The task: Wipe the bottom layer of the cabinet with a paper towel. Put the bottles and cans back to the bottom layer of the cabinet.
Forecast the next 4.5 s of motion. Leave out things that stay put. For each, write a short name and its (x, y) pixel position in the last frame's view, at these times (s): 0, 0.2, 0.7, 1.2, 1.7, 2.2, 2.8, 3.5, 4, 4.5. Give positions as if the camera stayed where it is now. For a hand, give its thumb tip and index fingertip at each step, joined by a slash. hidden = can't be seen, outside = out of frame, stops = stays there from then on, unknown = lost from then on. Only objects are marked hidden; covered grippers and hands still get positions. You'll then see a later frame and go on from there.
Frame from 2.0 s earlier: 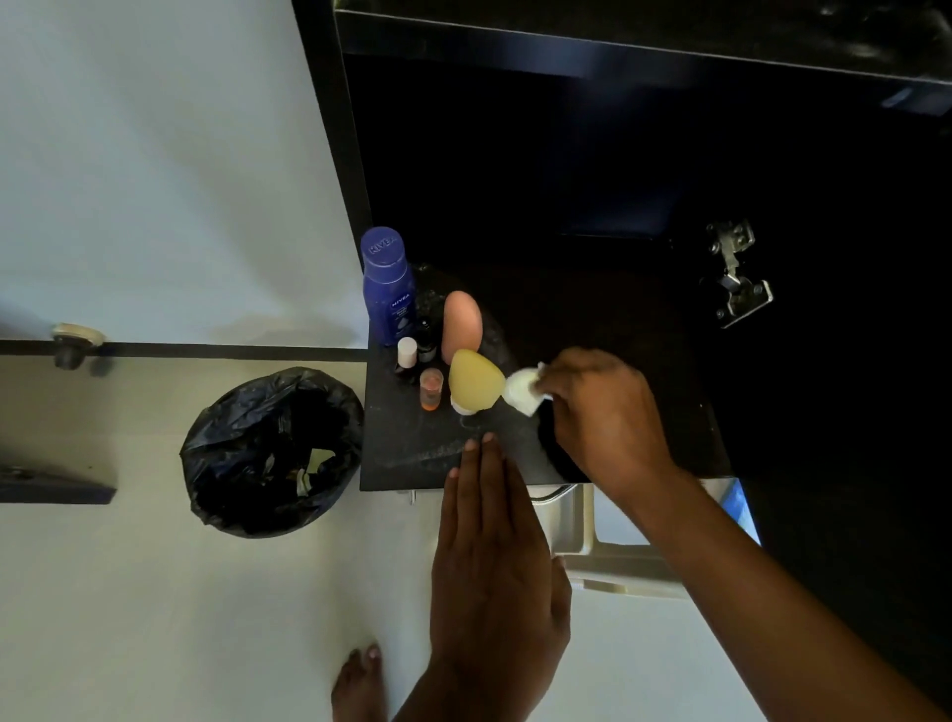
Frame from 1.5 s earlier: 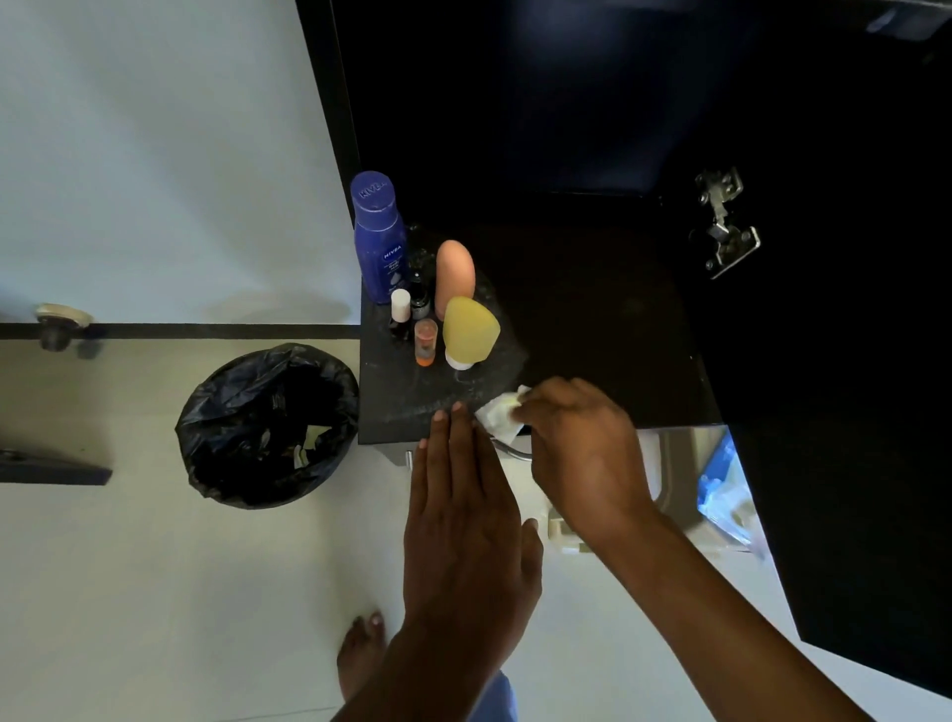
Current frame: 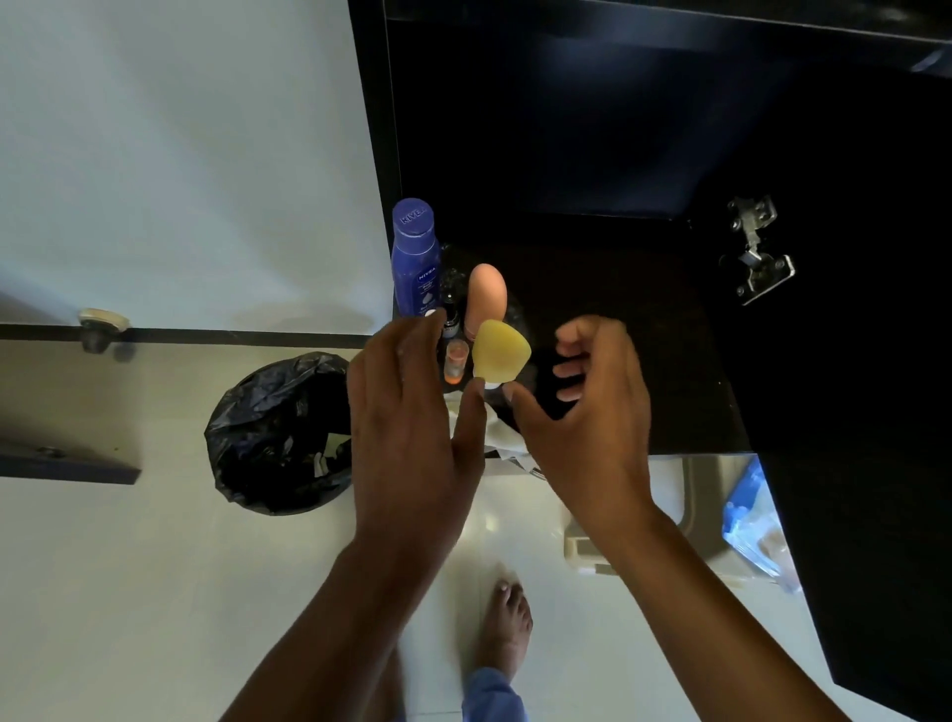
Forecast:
yellow squeeze bottle: (500, 353) (501, 352) (509, 349) (648, 260) (674, 228) stops
pink squeeze bottle: (485, 298) (485, 298) (485, 298) (485, 298) (485, 298) (485, 298) (485, 298) (487, 303) (641, 289) (700, 275)
orange glue stick: (455, 362) (455, 362) hidden hidden hidden (632, 194) (620, 224) stops
nail polish bottle with white cap: (433, 314) (433, 314) (433, 314) (433, 314) (433, 314) (433, 314) (432, 322) (431, 332) (567, 315) (633, 268)
left hand: (466, 381)/(429, 326) (476, 366)/(457, 323) (468, 359)/(471, 333) (635, 257)/(633, 248) (635, 215)/(639, 195) (639, 207)/(633, 170) (490, 303)/(483, 275) (438, 332)/(427, 315) (571, 319)/(568, 306) (642, 260)/(635, 252)
right hand: (507, 388)/(554, 346) (476, 377)/(511, 341) (484, 365)/(516, 334) (618, 279)/(652, 257) (649, 246)/(680, 232) (643, 272)/(699, 231) (533, 322)/(554, 273) (469, 326)/(496, 293) (617, 313)/(646, 280) (673, 291)/(709, 265)

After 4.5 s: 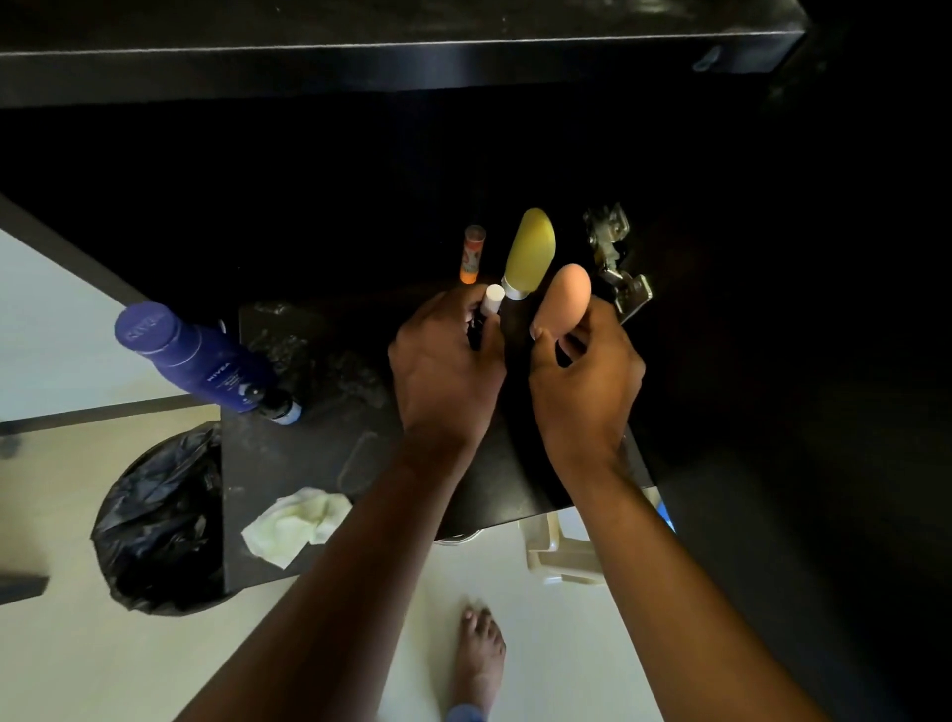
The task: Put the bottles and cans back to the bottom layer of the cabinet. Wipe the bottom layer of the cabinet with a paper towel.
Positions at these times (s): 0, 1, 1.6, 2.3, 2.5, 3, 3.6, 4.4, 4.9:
white paper towel: (293, 524) (293, 524) (293, 524) (293, 524) (293, 524) (293, 524) (318, 559) (369, 427) (368, 500)
blue Nivea lotion bottle: (198, 359) (198, 359) (203, 356) (516, 343) (513, 330) stops
small dark bottle with pale blue label: (275, 405) (275, 405) (287, 405) (564, 370) (558, 367) stops
left hand: (492, 298)/(488, 288) (232, 423)/(137, 397) (241, 386)/(212, 359) (520, 383)/(507, 345) (515, 372)/(503, 341) (491, 376)/(472, 329) (290, 542)/(299, 488) (289, 559)/(289, 516) (198, 593)/(197, 508)
right hand: (538, 324)/(573, 288) (267, 430)/(277, 373) (284, 414)/(290, 386) (559, 381)/(577, 354) (548, 378)/(569, 351) (530, 454)/(573, 399) (327, 559)/(326, 512) (402, 435)/(409, 423) (419, 525)/(386, 488)

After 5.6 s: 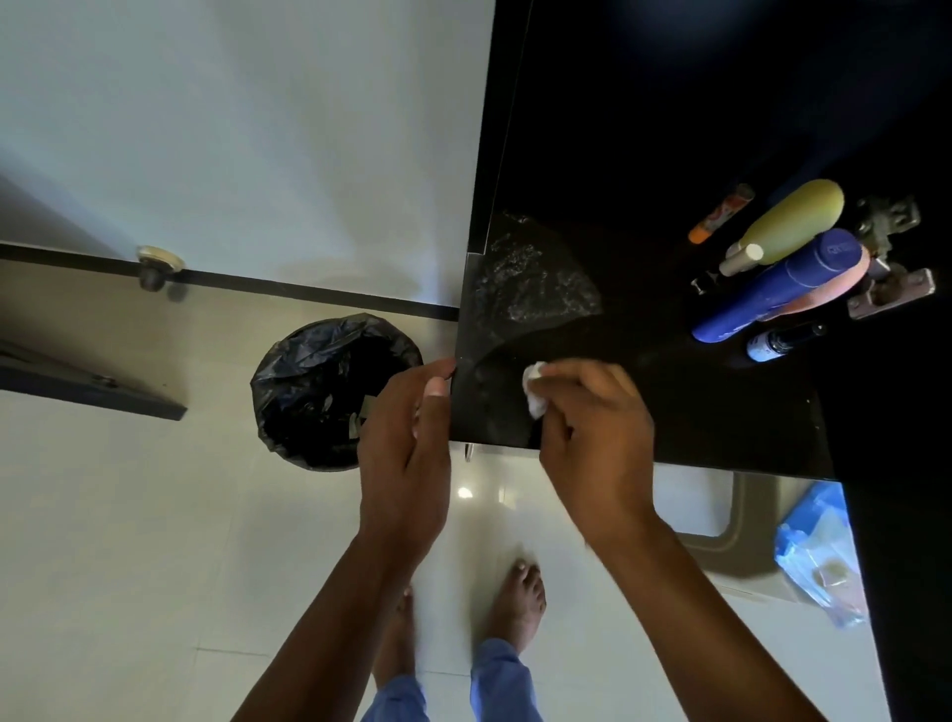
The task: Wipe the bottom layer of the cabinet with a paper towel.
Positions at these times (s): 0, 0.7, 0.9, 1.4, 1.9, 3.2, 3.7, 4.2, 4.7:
white paper towel: (534, 389) (550, 350) (476, 363) (574, 300) (559, 265) (505, 367) (454, 332) (464, 274) (585, 382)
left hand: (432, 387)/(454, 359) (481, 442)/(466, 311) (479, 446)/(464, 312) (556, 398)/(529, 300) (541, 419)/(525, 341) (541, 543)/(504, 437) (543, 513)/(513, 430) (537, 509)/(506, 424) (539, 461)/(517, 411)
right hand: (538, 415)/(535, 386) (561, 375)/(554, 348) (485, 379)/(476, 362) (591, 320)/(577, 298) (584, 293)/(562, 271) (540, 388)/(505, 367) (477, 358)/(456, 340) (507, 297)/(472, 271) (602, 410)/(581, 382)

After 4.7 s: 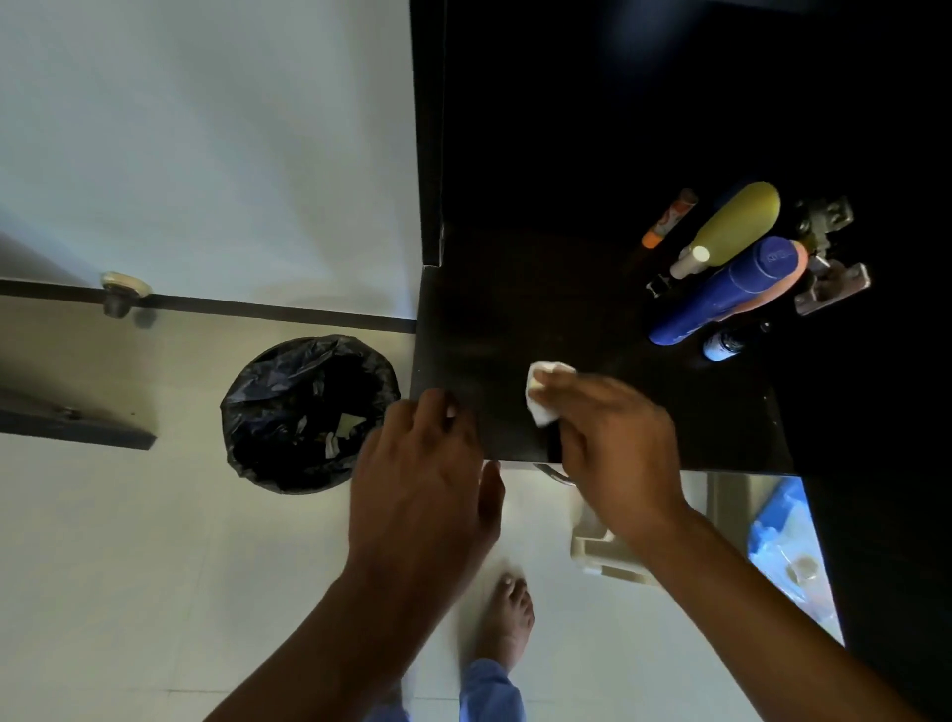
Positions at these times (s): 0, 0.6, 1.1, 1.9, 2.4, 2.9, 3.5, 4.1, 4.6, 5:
white paper towel: (544, 390) (618, 418) (743, 415) (746, 419) (690, 435) (484, 427) (535, 306) (598, 388) (512, 429) (532, 386)
left hand: (498, 472)/(475, 422) (582, 425)/(580, 307) (599, 454)/(578, 352) (614, 442)/(592, 339) (560, 395)/(562, 326) (469, 354)/(492, 307) (453, 379)/(469, 319) (465, 398)/(471, 339) (445, 432)/(461, 388) (437, 452)/(435, 393)
right hand: (559, 417)/(540, 390) (646, 457)/(612, 415) (700, 477)/(740, 432) (715, 470)/(759, 419) (696, 487)/(685, 450) (494, 495)/(483, 466) (556, 343)/(541, 327) (622, 439)/(604, 393) (540, 478)/(514, 433) (547, 431)/(535, 391)

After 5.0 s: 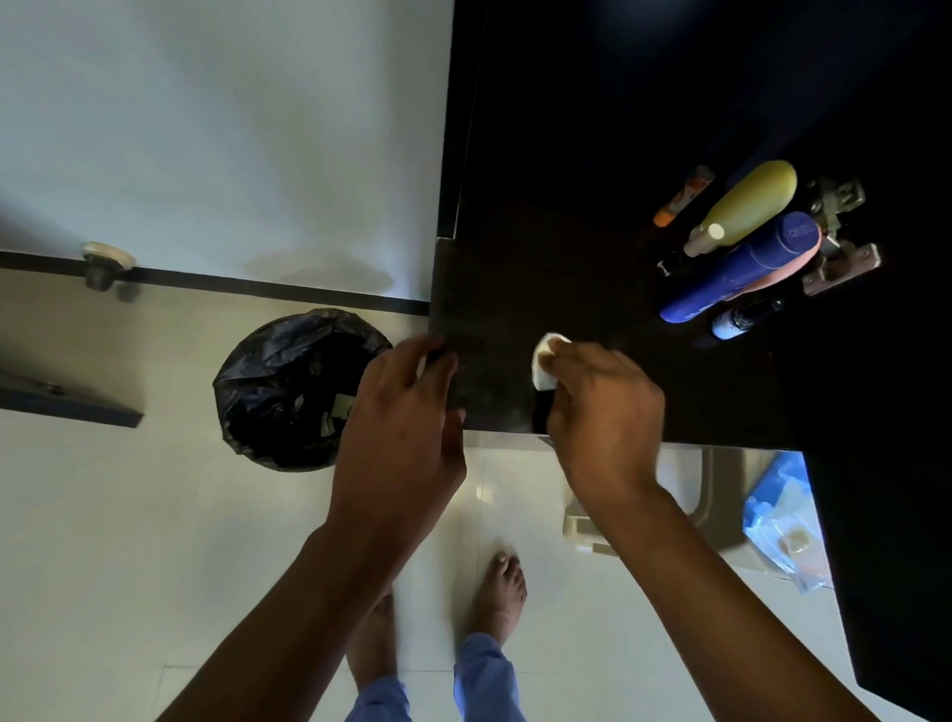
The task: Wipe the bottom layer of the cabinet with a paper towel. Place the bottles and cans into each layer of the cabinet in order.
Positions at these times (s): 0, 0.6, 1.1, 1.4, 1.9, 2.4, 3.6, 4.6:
white paper towel: (547, 360) (422, 400) (319, 390) (269, 368) hidden hidden hidden hidden
blue Nivea lotion bottle: (741, 268) (741, 268) (741, 268) (741, 268) (741, 268) (741, 268) (715, 271) hidden
left hand: (454, 424)/(453, 365) (396, 419)/(421, 373) (271, 438)/(273, 372) (219, 464)/(198, 405) (385, 411)/(367, 350) (608, 318)/(605, 265) (744, 294)/(724, 269) unknown
right hand: (561, 406)/(551, 365) (441, 422)/(412, 394) (332, 403)/(321, 384) (298, 369)/(280, 354) (420, 361)/(411, 338) (690, 348)/(692, 318) (859, 231)/(873, 218) unknown

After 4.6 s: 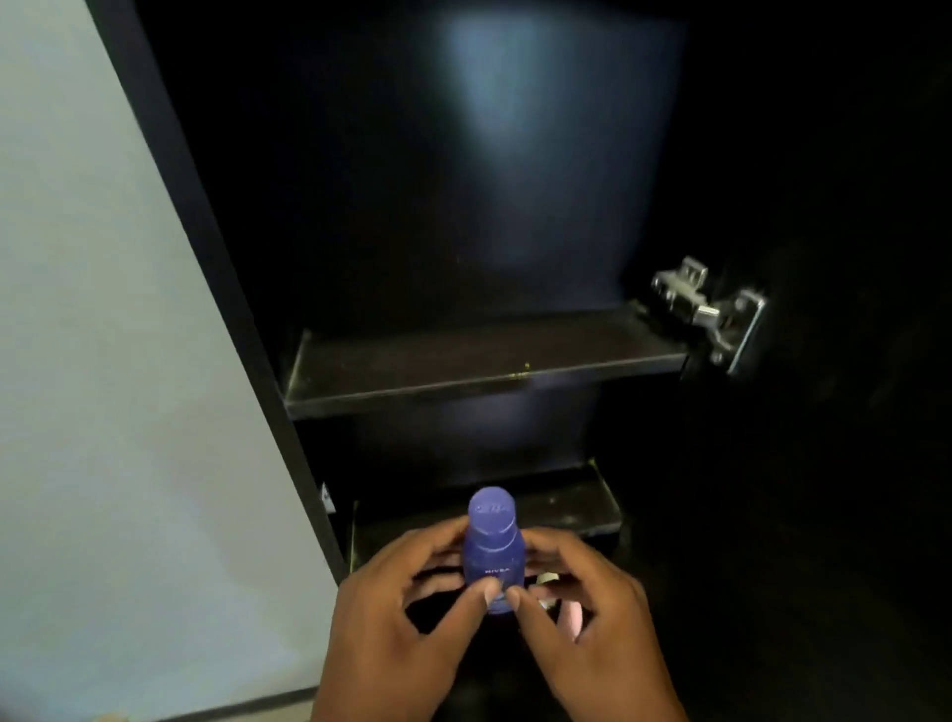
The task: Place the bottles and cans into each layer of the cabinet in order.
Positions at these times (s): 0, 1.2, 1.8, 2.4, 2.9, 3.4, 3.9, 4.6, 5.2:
blue Nivea lotion bottle: (494, 551) (486, 269) (487, 313) stops
yellow squeeze bottle: (547, 585) (547, 585) (547, 585) (547, 585) (556, 588) (542, 578) (469, 480) stops
pink squeeze bottle: (570, 618) (570, 618) (569, 615) (569, 613) (571, 611) (581, 582) (521, 483) (527, 474) (524, 472)
left hand: (497, 605)/(486, 533) (488, 301)/(461, 264) (533, 615)/(539, 606) (547, 598)/(564, 562) (547, 585)/(562, 572) (543, 573)/(537, 552) (476, 472)/(464, 448) (467, 470)/(464, 444) (463, 509)/(460, 483)
right hand: (507, 601)/(508, 542) (497, 310)/(503, 272) (575, 571)/(571, 551) (572, 599)/(578, 591) (575, 605)/(575, 615) (566, 592)/(582, 562) (526, 491)/(516, 458) (524, 487)/(520, 443) (553, 500)/(566, 459)

